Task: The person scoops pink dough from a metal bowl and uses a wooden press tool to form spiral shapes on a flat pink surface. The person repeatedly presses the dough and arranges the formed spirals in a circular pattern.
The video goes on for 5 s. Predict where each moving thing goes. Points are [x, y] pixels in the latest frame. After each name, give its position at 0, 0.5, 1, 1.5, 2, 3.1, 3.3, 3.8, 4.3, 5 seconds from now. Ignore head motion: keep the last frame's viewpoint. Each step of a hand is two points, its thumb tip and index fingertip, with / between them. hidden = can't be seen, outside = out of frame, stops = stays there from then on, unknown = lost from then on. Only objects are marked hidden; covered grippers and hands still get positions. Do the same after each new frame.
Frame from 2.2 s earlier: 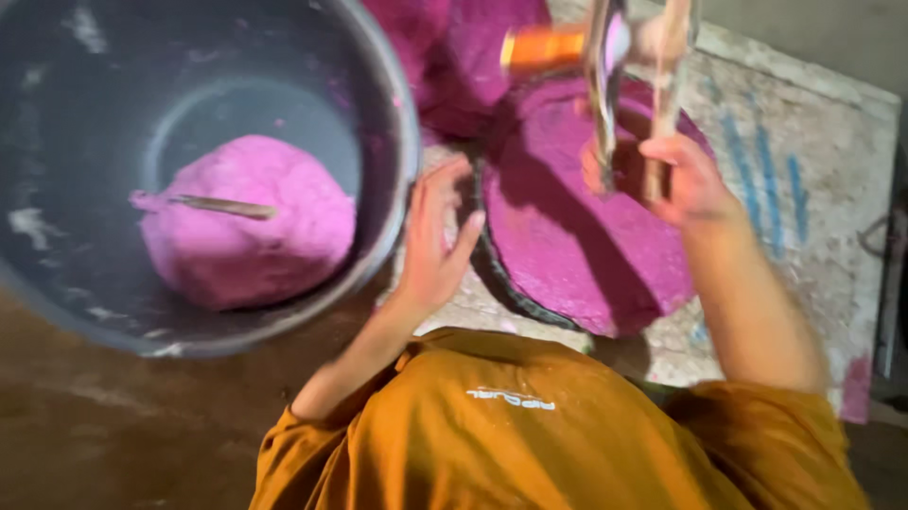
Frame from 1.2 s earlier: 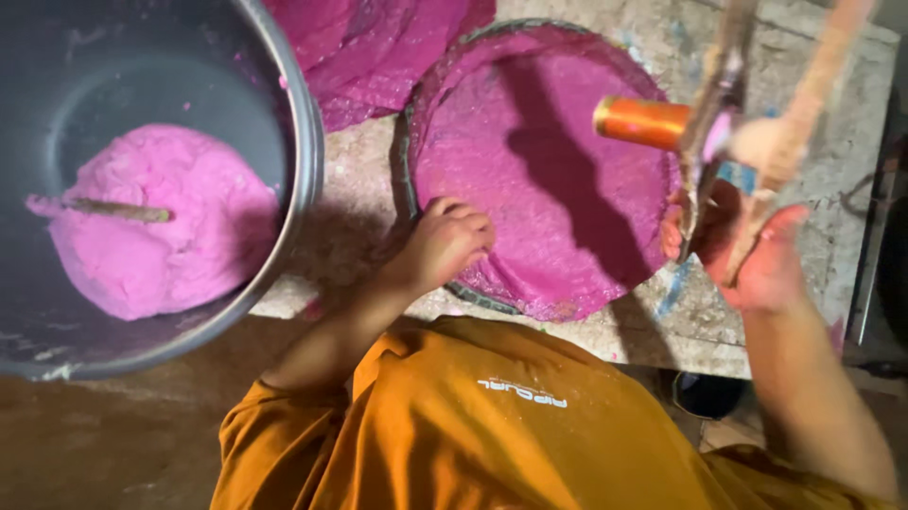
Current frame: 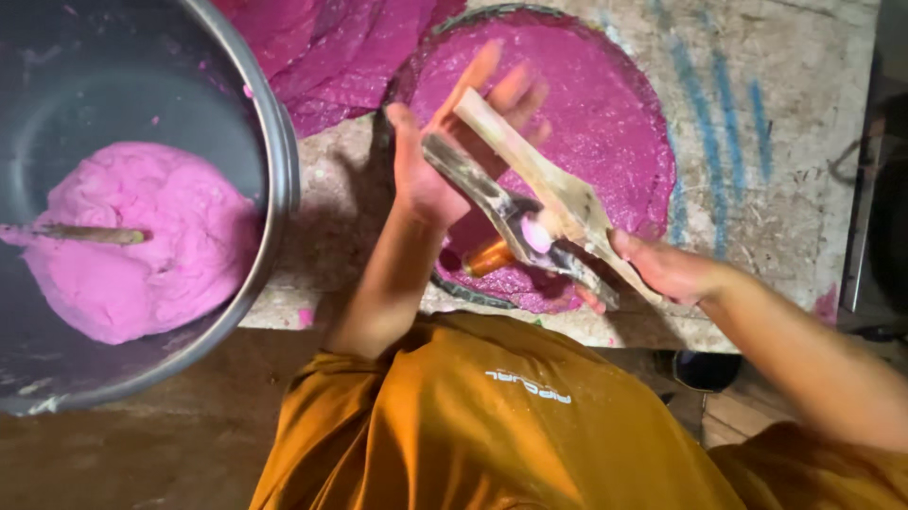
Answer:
wooden dough press with copper nozzle: [546, 220] [529, 201] [539, 186] [543, 183] [552, 194] [603, 233] [624, 203] [592, 157] [624, 137] [663, 199]
pink dough spiral: hidden hidden hidden [477, 219] [477, 219] [477, 219] [477, 219] [477, 219] [485, 222] [499, 226]
left hand: [392, 110]/[477, 75] [388, 95]/[422, 120] [373, 82]/[421, 110] [371, 74]/[423, 102] [384, 84]/[433, 110] [445, 99]/[491, 132] [474, 49]/[523, 93] [511, 164]/[527, 131] [473, 181]/[476, 152] [457, 204]/[460, 198]
right hand: [624, 221]/[588, 272] [579, 217]/[585, 245] [596, 210]/[603, 239] [602, 207]/[606, 232] [608, 213]/[610, 242] [686, 268]/[675, 299] [698, 238]/[689, 274] [656, 196]/[643, 228] [667, 199]/[625, 211] [687, 251]/[630, 242]

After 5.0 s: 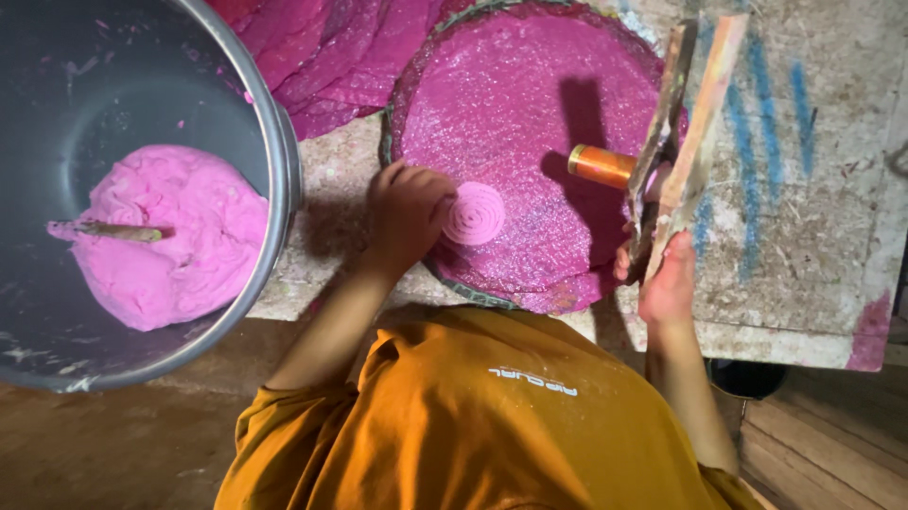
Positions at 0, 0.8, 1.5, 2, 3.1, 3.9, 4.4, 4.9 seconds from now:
wooden dough press with copper nozzle: [664, 181] [664, 156] [489, 176] [456, 178] [454, 175] [479, 130] [566, 89] [583, 113]
round pink mesh sheet: [536, 159] [544, 155] [517, 158] stops
round dark-rimmed tray: [529, 156] [537, 152] [511, 163] stops
pink dough spiral: [472, 214] [481, 250] stops
left hand: [448, 196]/[451, 190] [424, 156]/[403, 123] [331, 89]/[385, 105] [305, 109]/[350, 136] [276, 97]/[326, 123] [318, 46]/[375, 54] [452, 213]/[443, 145] [176, 226]/[150, 168]
right hand: [689, 235]/[633, 228] [710, 217]/[629, 215] [560, 184]/[556, 208] [515, 189]/[524, 192] [514, 182]/[528, 205] [547, 143]/[564, 173] [614, 134]/[589, 156] [623, 196]/[582, 178]

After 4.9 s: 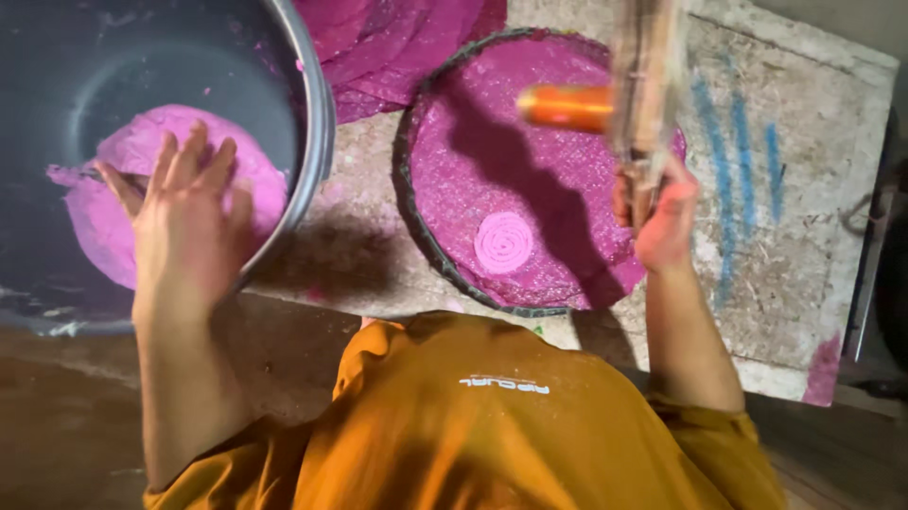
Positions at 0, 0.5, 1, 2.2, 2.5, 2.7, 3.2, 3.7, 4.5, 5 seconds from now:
wooden dough press with copper nozzle: [636, 106] [216, 442] [183, 315] [27, 243] outside outside outside outside outside outside
wooden spatula: [113, 176] [113, 176] [113, 176] [113, 176] [113, 176] [113, 176] [113, 212] [112, 252] [72, 238] [75, 246]
large lump of pink dough: [170, 191] [170, 191] [170, 191] [170, 191] [170, 191] [170, 191] [170, 191] [153, 228] outside outside
pink dough spiral: [504, 242] [504, 242] [504, 242] [203, 215] outside outside outside outside hidden hidden
left hand: [255, 177]/[244, 118] [255, 387]/[287, 352] [188, 350]/[212, 322] [87, 253]/[6, 242] [81, 268]/[3, 238] outside outside outside [8, 264]/[2, 227] [18, 278]/outside
right hand: [673, 178]/[625, 170] [329, 416]/[281, 316] [418, 357]/[428, 325] [205, 229]/[186, 209] [31, 282]/outside [13, 232]/outside [124, 167]/[137, 164] [100, 262]/[97, 251] [50, 284]/[29, 276] outside

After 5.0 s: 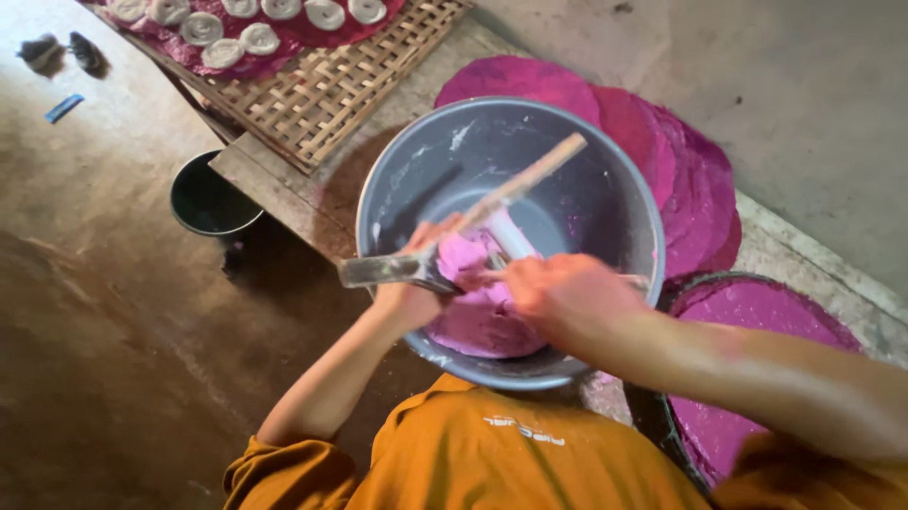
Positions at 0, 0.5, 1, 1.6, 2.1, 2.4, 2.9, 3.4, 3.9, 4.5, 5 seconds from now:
wooden dough press with copper nozzle: [461, 244] [452, 232] [465, 231] [427, 157] [415, 136] [495, 207] [755, 401] [827, 404] [859, 427] [817, 402] [824, 396]
wooden spatula: [546, 276] [532, 270] [540, 273] [493, 267] [506, 272] [534, 276] [590, 284] stops
large lump of pink dough: [485, 320] [485, 320] [485, 320] [479, 288] [482, 283] stops
left hand: [469, 276]/[461, 218] [465, 263]/[451, 200] [475, 268]/[471, 211] [439, 196]/[430, 159] [428, 169]/[396, 128] [483, 252]/[495, 239] [726, 415]/[714, 388] [846, 426]/[845, 410] [792, 326]/[819, 313] [728, 288]/[756, 302] [732, 272]/[767, 292]
right hand: [537, 292]/[531, 282] [557, 292]/[546, 280] [515, 275]/[511, 260] [508, 288]/[498, 251] [507, 283]/[496, 251] [567, 259]/[564, 202] [876, 466]/[901, 410] outside/[868, 409] outside/[869, 498] [889, 467]/[849, 487] [891, 460]/[850, 482]

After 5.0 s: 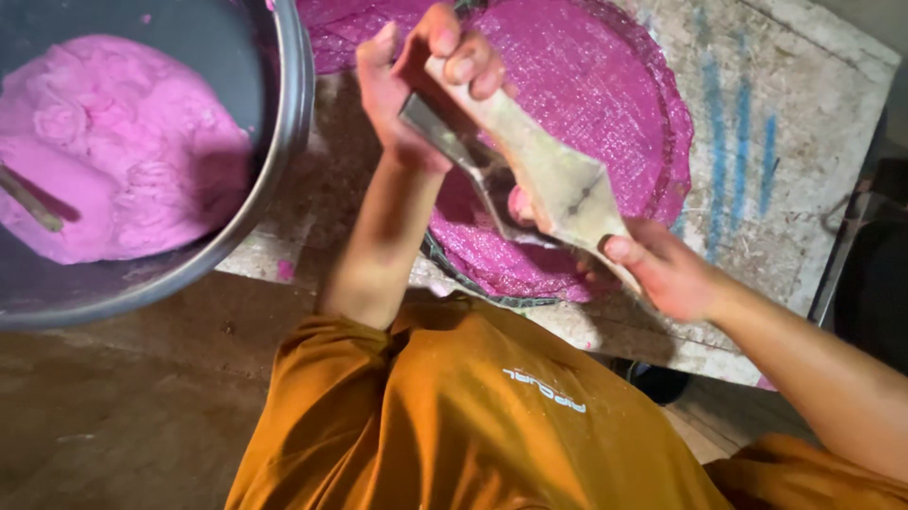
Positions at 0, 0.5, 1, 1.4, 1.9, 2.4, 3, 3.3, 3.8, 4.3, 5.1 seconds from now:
wooden dough press with copper nozzle: [542, 195] [550, 181] [590, 179] [606, 175] [557, 162] [557, 240] [585, 220] [566, 197] [641, 177] [695, 226] [706, 255]
pink dough spiral: hidden [486, 213] [486, 213] [486, 213] [486, 213] [486, 213] [486, 213] [486, 213] [487, 230] [499, 242] [481, 228]
left hand: [385, 28]/[436, 58] outside/[444, 40] [444, 10]/[503, 41] outside/[542, 16] outside [379, 34]/[455, 88] outside/[520, 3] [435, 179]/[461, 142] [402, 222]/[406, 209] [467, 293]/[472, 281] [514, 185]/[527, 184]
right hand: [615, 242]/[590, 259] [620, 230]/[596, 246] [660, 234]/[628, 251] [680, 219]/[632, 234] [635, 211]/[595, 237] [648, 273]/[597, 299] [688, 269]/[596, 255] [666, 261]/[583, 252] [725, 262]/[616, 232] [748, 315]/[638, 270] [733, 334]/[642, 286]

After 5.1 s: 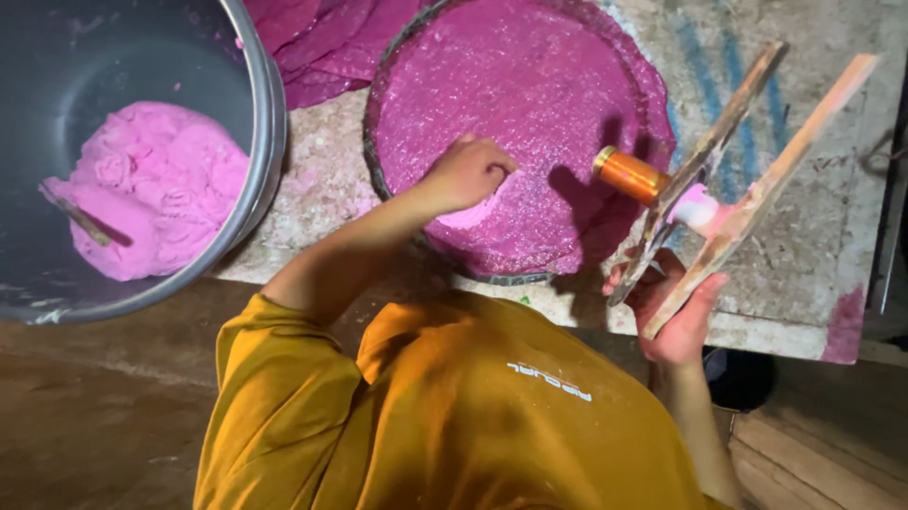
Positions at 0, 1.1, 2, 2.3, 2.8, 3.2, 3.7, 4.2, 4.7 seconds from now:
wooden dough press with copper nozzle: [692, 207] [689, 211] [670, 175] [520, 193] [478, 188] [465, 185] [467, 181] [457, 165] [465, 144]
round pink mesh sheet: [522, 139] [522, 139] [519, 147] [512, 159] stops
round dark-rimmed tray: [512, 139] [512, 139] [512, 147] [494, 162] stops
pink dough spiral: [464, 208] [449, 198] [466, 240] stops
left hand: [502, 171]/[516, 169] [455, 168]/[460, 166] [409, 162]/[399, 132] [353, 102]/[437, 61] [321, 83]/[370, 107] [289, 80]/[349, 106] [277, 68]/[349, 92] [255, 53]/[336, 75] [264, 22]/[347, 46]
right hand: [729, 280]/[637, 249] [721, 285]/[635, 254] [711, 249]/[629, 221] [598, 213]/[561, 237] [535, 207]/[547, 231] [527, 205]/[539, 229] [534, 201]/[543, 230] [526, 193]/[536, 223] [529, 174]/[538, 198]

